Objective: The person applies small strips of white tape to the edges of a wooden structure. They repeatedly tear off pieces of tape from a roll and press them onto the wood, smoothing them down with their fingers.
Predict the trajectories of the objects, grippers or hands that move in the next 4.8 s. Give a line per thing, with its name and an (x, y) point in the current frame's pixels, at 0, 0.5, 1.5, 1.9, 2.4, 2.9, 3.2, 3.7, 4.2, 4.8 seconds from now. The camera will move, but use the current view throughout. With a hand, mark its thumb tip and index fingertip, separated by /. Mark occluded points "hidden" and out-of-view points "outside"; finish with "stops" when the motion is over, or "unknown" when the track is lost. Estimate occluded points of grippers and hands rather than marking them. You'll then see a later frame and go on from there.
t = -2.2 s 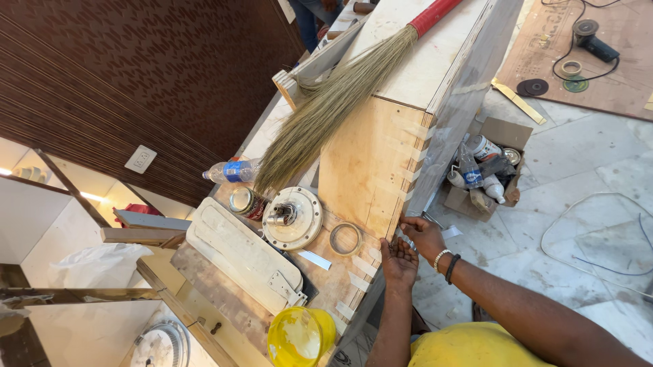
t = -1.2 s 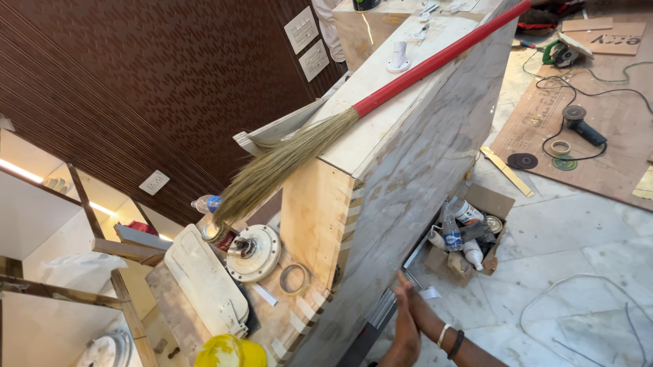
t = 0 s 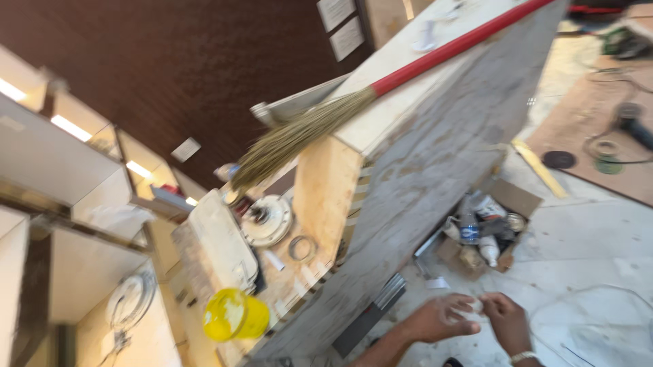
roll of white masking tape: (302, 249) (302, 249) (424, 305) (427, 319) (431, 323) (426, 327) (424, 327) (425, 310) (429, 303) (440, 319)
left hand: (462, 310)/(463, 298) (321, 269)/(318, 268) (422, 302)/(426, 304) (420, 306)/(413, 298) (418, 301)/(418, 305) (421, 308)/(423, 311) (419, 306)/(418, 307) (427, 307)/(417, 301) (421, 304)/(416, 302) (393, 279)/(388, 279)
right hand: (482, 292)/(477, 292) (450, 306)/(457, 321) (422, 332)/(427, 306) (423, 338)/(426, 315) (426, 338)/(431, 315) (425, 330)/(425, 299) (428, 336)/(427, 296) (427, 311)/(422, 317) (431, 306)/(424, 294) (436, 312)/(428, 311)

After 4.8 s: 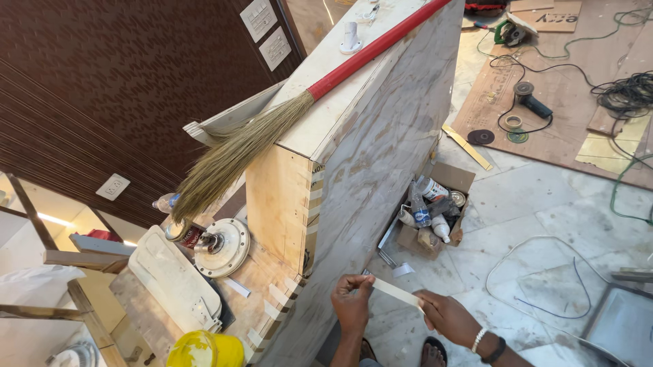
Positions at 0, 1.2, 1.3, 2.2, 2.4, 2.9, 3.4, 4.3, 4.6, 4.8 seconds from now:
roll of white masking tape: (425, 307) (282, 281) (269, 283) (263, 271) stops
short strip of white tape: (395, 292) (314, 323) (305, 329) (349, 280) (364, 281) (362, 274) (355, 266) (354, 263) (360, 267) (352, 265)
left hand: (374, 278)/(369, 280) (302, 316)/(295, 320) (293, 321)/(286, 325) (349, 278)/(340, 272) (365, 278)/(356, 272) (356, 272)/(350, 268) (349, 267)/(344, 266) (348, 263)/(344, 260) (349, 266)/(346, 265) (333, 256)/(329, 255)
right hand: (420, 301)/(412, 302) (293, 315)/(269, 293) (276, 311)/(256, 296) (359, 279)/(350, 277) (372, 275)/(365, 281) (364, 279)/(366, 279) (355, 272)/(357, 267) (361, 267)/(356, 264) (373, 270)/(372, 263) (387, 276)/(389, 271)

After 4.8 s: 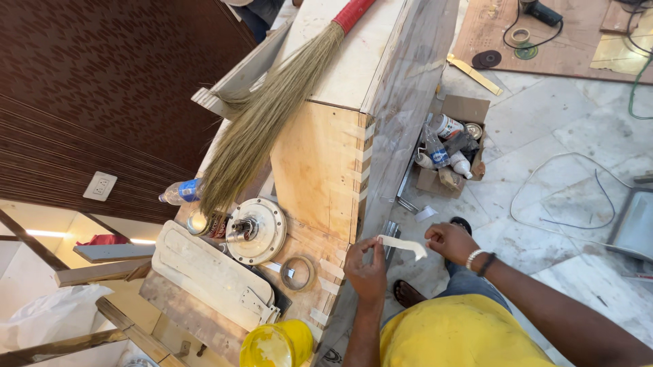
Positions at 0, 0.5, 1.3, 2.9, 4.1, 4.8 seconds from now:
roll of white masking tape: (297, 273) (297, 273) (297, 273) (299, 278) (374, 266) (433, 260)
short strip of white tape: (404, 246) (403, 242) (387, 241) hidden hidden hidden
left hand: (379, 238)/(374, 239) (389, 239)/(384, 237) (374, 243)/(366, 240) (334, 282)/(324, 275) (366, 260)/(373, 251) (416, 240)/(416, 241)
right hand: (426, 241)/(426, 235) (402, 246)/(396, 243) (406, 239)/(403, 239) unknown

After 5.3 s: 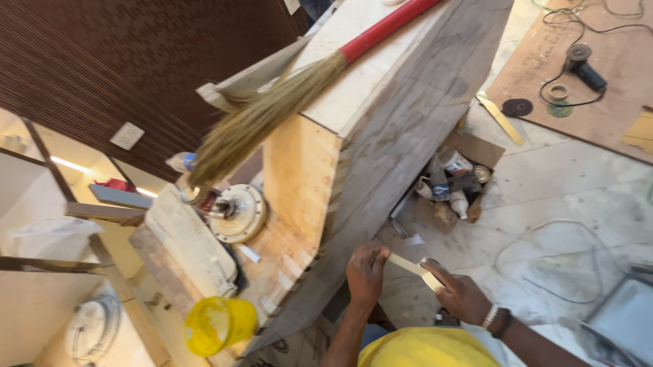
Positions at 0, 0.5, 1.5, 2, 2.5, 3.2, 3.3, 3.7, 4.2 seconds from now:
roll of white masking tape: (434, 278) (444, 267) (270, 249) (279, 245) stops
long strip of white tape: (405, 264) (416, 267) (307, 266) (330, 248) (373, 236) (355, 230) (354, 227) (351, 216) (348, 212)
left hand: (387, 253)/(383, 253) (392, 267)/(385, 266) (270, 284)/(258, 288) (297, 265)/(289, 268) (341, 242)/(333, 242) (333, 239)/(325, 238) (333, 236)/(326, 235) (334, 229)/(328, 228) (330, 225)/(326, 224)
right hand: (432, 284)/(425, 258) (439, 259)/(431, 259) (275, 276)/(255, 260) (305, 284)/(298, 261) (373, 234)/(367, 231) (367, 225)/(365, 223) (366, 222)/(365, 220) (361, 210)/(360, 211) (358, 208)/(357, 208)

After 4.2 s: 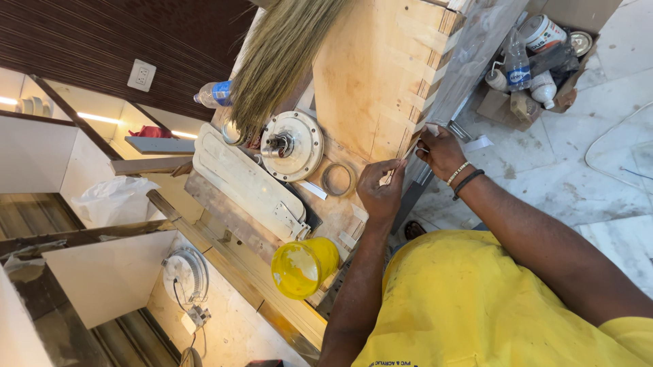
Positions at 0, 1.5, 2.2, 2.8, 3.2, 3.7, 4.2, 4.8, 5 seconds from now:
long strip of white tape: (416, 140) (409, 152) (412, 146) (393, 149) (396, 153) (399, 158) (403, 163) hidden hidden
left hand: (403, 163)/(397, 163) (396, 147)/(389, 146) (403, 140)/(382, 138) (385, 150)/(370, 144) (407, 183)/(385, 159) (408, 185)/(381, 156) (411, 180)/(383, 154) (392, 172)/(376, 148) (395, 173)/(379, 147)
right hand: (422, 130)/(420, 130) (411, 157)/(421, 139) (408, 146)/(424, 133) (395, 145)/(414, 145) (394, 154)/(413, 145) (390, 147)/(414, 153) (397, 154)/(408, 145) (395, 164)/(398, 153) (409, 156)/(402, 155)

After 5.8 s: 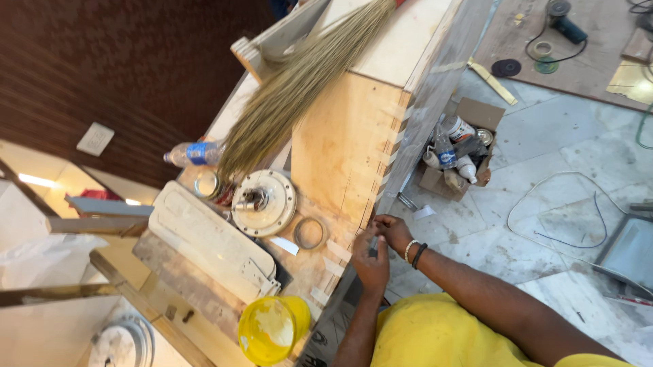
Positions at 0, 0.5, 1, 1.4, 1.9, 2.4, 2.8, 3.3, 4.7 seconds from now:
long strip of white tape: (372, 225) (374, 228) (373, 226) (373, 224) (382, 226) (374, 241) (378, 232) (383, 220) (380, 218)
left hand: (381, 239)/(373, 230) (372, 243)/(373, 236) (372, 235)/(374, 232) (375, 229)/(374, 227) (379, 235)/(380, 230) (373, 257)/(379, 256) (390, 255)/(392, 257) (375, 214)/(374, 213) (370, 212)/(371, 211)
right hand: (374, 224)/(372, 224) (380, 230)/(375, 222) (380, 227)/(376, 221) (382, 222)/(375, 214) (388, 229)/(378, 216) (372, 247)/(382, 222) (386, 231)/(383, 221) (390, 233)/(387, 219) (391, 218)/(387, 218)

